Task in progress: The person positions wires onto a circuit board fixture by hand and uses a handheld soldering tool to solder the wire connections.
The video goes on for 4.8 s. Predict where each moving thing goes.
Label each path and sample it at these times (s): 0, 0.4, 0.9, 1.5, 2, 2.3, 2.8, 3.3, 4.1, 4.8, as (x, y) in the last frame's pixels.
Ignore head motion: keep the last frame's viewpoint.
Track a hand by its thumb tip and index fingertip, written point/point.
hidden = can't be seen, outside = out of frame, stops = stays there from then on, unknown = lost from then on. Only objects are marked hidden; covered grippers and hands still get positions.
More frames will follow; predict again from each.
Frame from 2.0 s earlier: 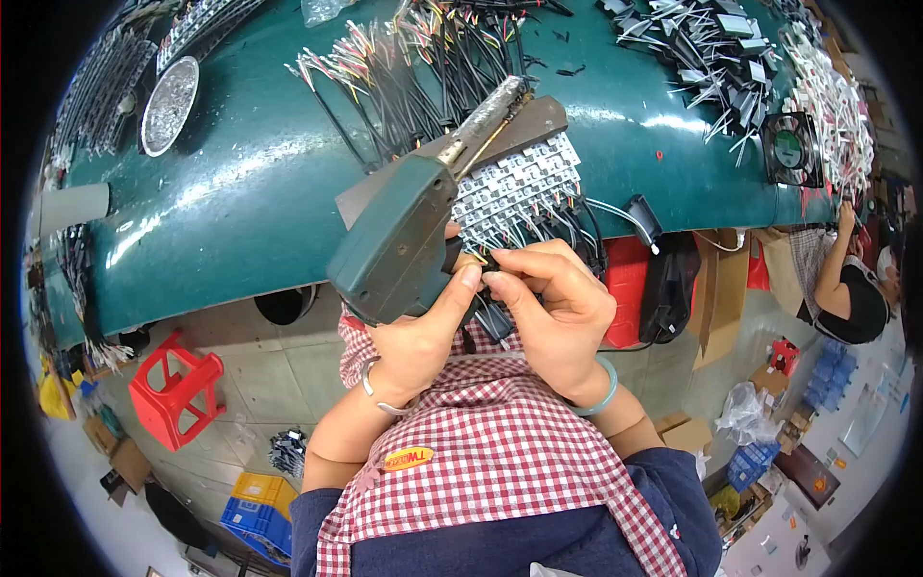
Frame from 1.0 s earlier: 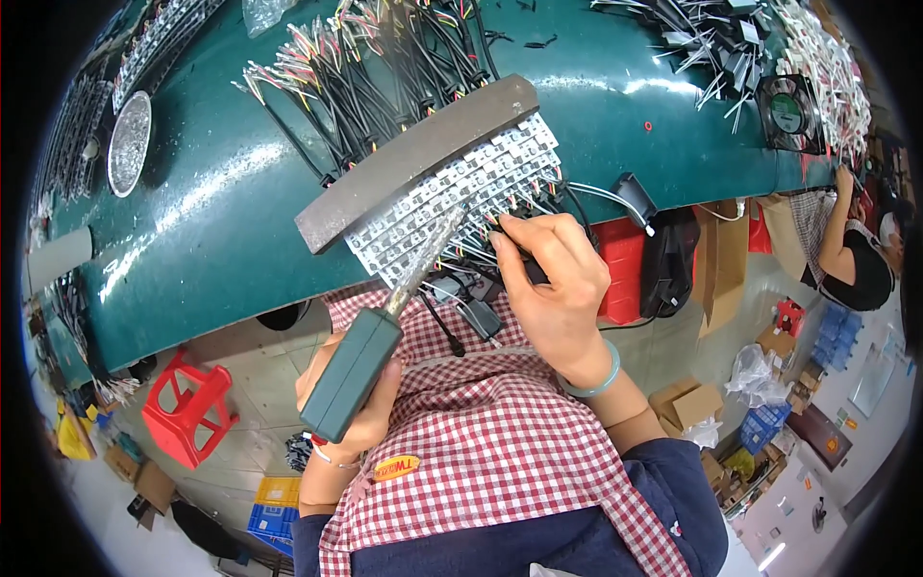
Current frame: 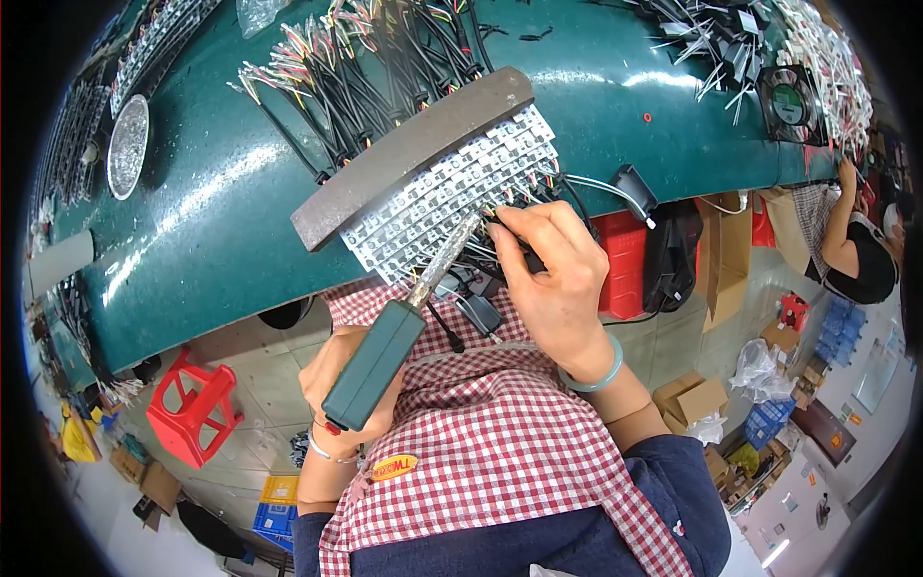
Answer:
green soldering gun: (385, 343) (367, 357) (371, 348) (389, 349) (360, 366) (363, 360) (379, 351) (378, 352) (108, 290) (185, 300)
left hand: (395, 361)/(387, 339) (384, 366)/(379, 351) (387, 364)/(380, 345) (394, 366)/(387, 349) (378, 370)/(371, 357) (380, 371)/(374, 352) (388, 366)/(384, 349) (391, 367)/(380, 351) (141, 281)/(124, 280) (227, 299)/(198, 288)

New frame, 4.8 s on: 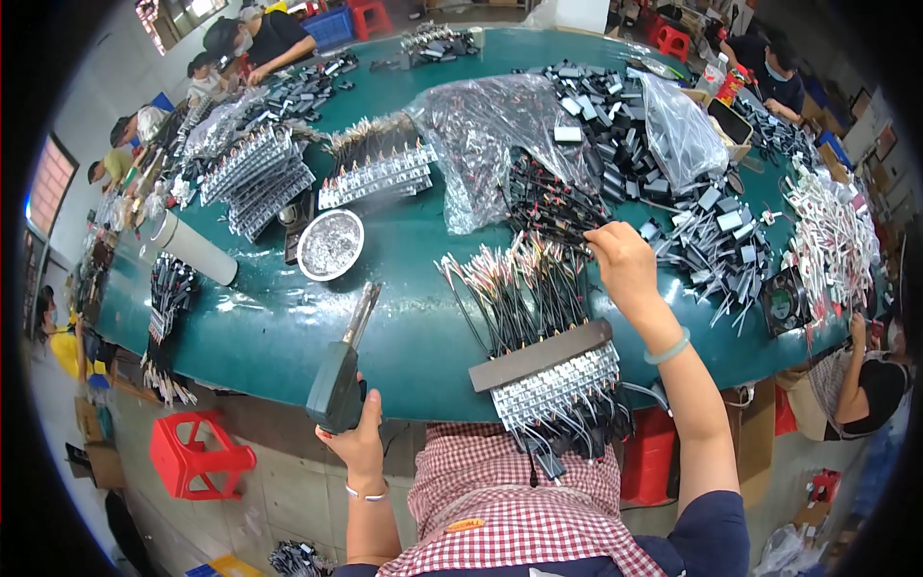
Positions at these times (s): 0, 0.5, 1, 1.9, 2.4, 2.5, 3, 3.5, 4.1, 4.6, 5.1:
green soldering gun: (337, 375) (465, 354) (486, 378) (486, 392) (493, 382) (492, 381) (498, 400) (475, 402) (447, 471) (456, 473) (466, 471)
short black cable with colored leads: (581, 237) (532, 409) (530, 426) (544, 421) (537, 433) (536, 433) (537, 431) (555, 416) (559, 408) stops
left hand: (374, 393)/(351, 374) (504, 397)/(484, 360) (521, 420)/(504, 380) (524, 426)/(510, 395) (518, 423)/(506, 387) (518, 426)/(510, 391) (521, 439)/(513, 404) (508, 436)/(497, 406) (463, 488)/(458, 472) (467, 488)/(465, 473) (469, 485)/(474, 471)
right hand: (591, 249)/(588, 242) (543, 425)/(541, 409) (531, 439)/(536, 416) (544, 430)/(553, 415) (536, 443)/(544, 425) (536, 444)/(543, 425) (537, 441)/(545, 425) (554, 425)/(561, 410) (561, 414)/(564, 403) stops

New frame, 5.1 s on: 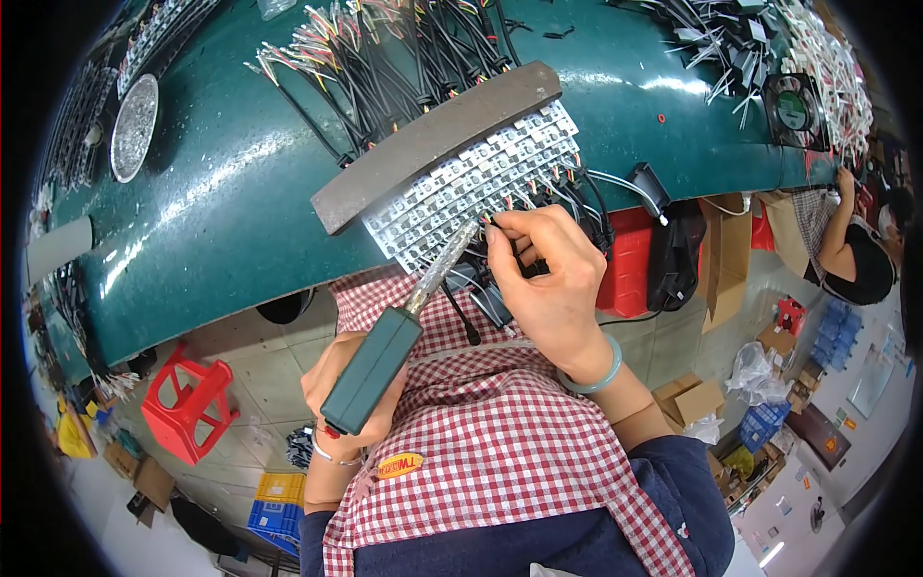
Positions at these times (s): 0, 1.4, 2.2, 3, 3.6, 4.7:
green soldering gun: (382, 349) (369, 355) (389, 353) (364, 361) (376, 357) (120, 402)
left hand: (394, 367)/(391, 349) (387, 372)/(380, 353) (397, 369)/(382, 349) (381, 375)/(374, 355) (388, 372)/(380, 355) (154, 334)/(126, 326)

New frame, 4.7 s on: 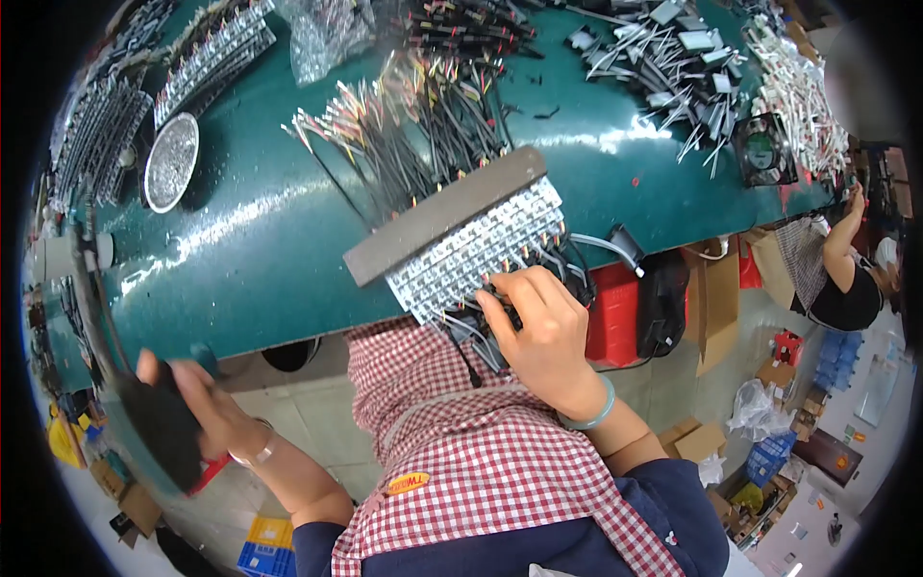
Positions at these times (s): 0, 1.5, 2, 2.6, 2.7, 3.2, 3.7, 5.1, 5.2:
green soldering gun: (141, 411) (340, 288) (350, 291) (364, 293) (369, 292) (375, 301) (374, 296) (388, 406) (388, 406)
short black cable with colored leads: hidden (444, 330) (440, 328) (445, 333) (445, 336) (440, 343) (448, 325) (473, 296) (473, 296)
left hand: (183, 356)/(156, 345) (405, 327)/(369, 282) (411, 331)/(381, 287) (427, 338)/(394, 290) (427, 335)/(398, 289) (421, 345)/(403, 302) (431, 329)/(404, 288) (400, 415)/(393, 401) (400, 414)/(392, 400)
right hand: (493, 289)/(503, 280) (476, 330)/(466, 323) (455, 345)/(452, 325) (450, 342)/(446, 318) (456, 341)/(450, 319) (449, 356)/(439, 336) (457, 332)/(455, 312) (482, 304)/(482, 290) (482, 304)/(482, 290)

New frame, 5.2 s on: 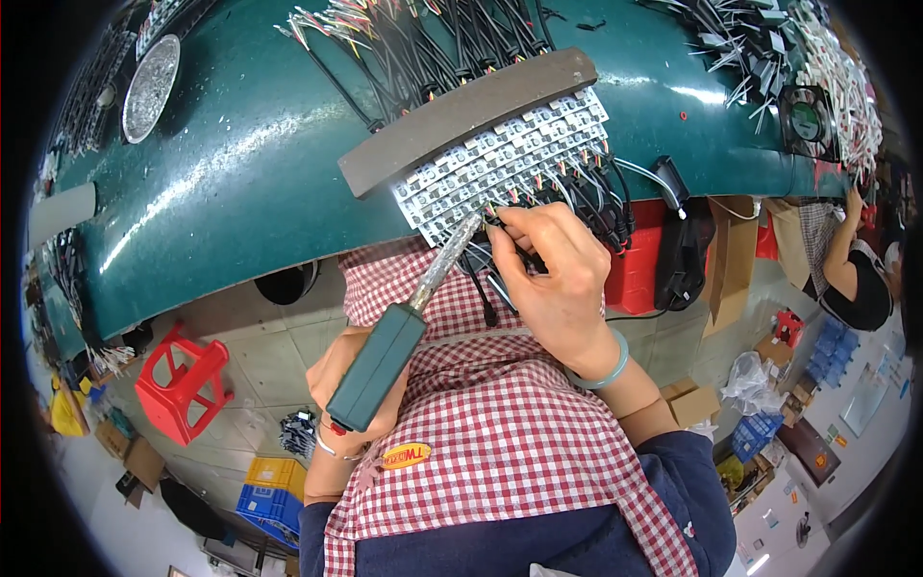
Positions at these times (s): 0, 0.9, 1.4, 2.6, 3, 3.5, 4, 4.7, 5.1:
green soldering gun: (387, 346) (377, 353) (385, 349) (387, 348) (359, 361) (368, 357) (379, 352) (310, 364) (125, 239)
left hand: (401, 356)/(392, 339) (390, 361)/(389, 346) (400, 359)/(386, 340) (394, 357)/(390, 344) (382, 365)/(373, 349) (388, 362)/(379, 344) (391, 362)/(389, 347) (348, 353)/(332, 338) (156, 236)/(145, 235)
right hand: (504, 230)/(506, 213) (503, 229)/(507, 214) (498, 235)/(507, 219) (503, 229)/(506, 214) (503, 227)/(507, 213) (500, 228)/(504, 215) (498, 230)/(503, 213) (495, 229)/(499, 215) (532, 202)/(538, 188)

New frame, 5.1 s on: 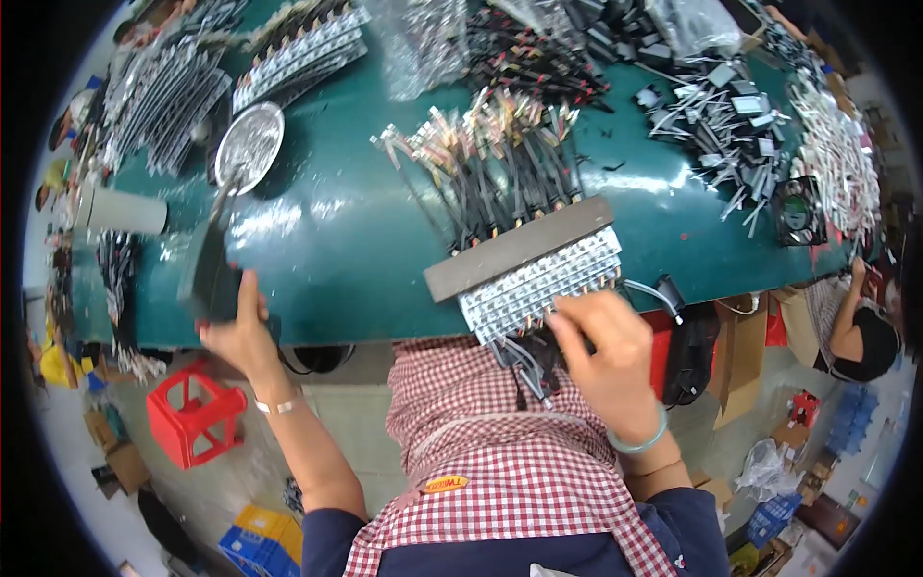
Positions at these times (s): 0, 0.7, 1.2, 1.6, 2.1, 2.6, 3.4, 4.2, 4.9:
green soldering gun: (209, 267) (294, 321) (299, 307) (373, 297) (422, 307) (433, 320) (438, 321) (355, 331) (434, 344)
short black cable with colored leads: hidden (498, 49) (475, 126) (471, 341) (482, 383) (495, 366) (496, 383) (504, 378) (493, 377)
left hand: (241, 276)/(228, 271) (335, 328)/(309, 306) (367, 323)/(325, 286) (450, 348)/(405, 289) (468, 373)/(447, 309) (477, 363)/(453, 323) (476, 375)/(460, 328) (440, 361)/(410, 322) (469, 382)/(450, 338)
right hand: (562, 312)/(567, 302) (503, 57)/(507, 45) (499, 144)/(490, 121) (485, 336)/(478, 329) (485, 388)/(487, 372) (498, 368)/(501, 353) (500, 391)/(501, 377) (512, 384)/(510, 373) (502, 384)/(501, 369)

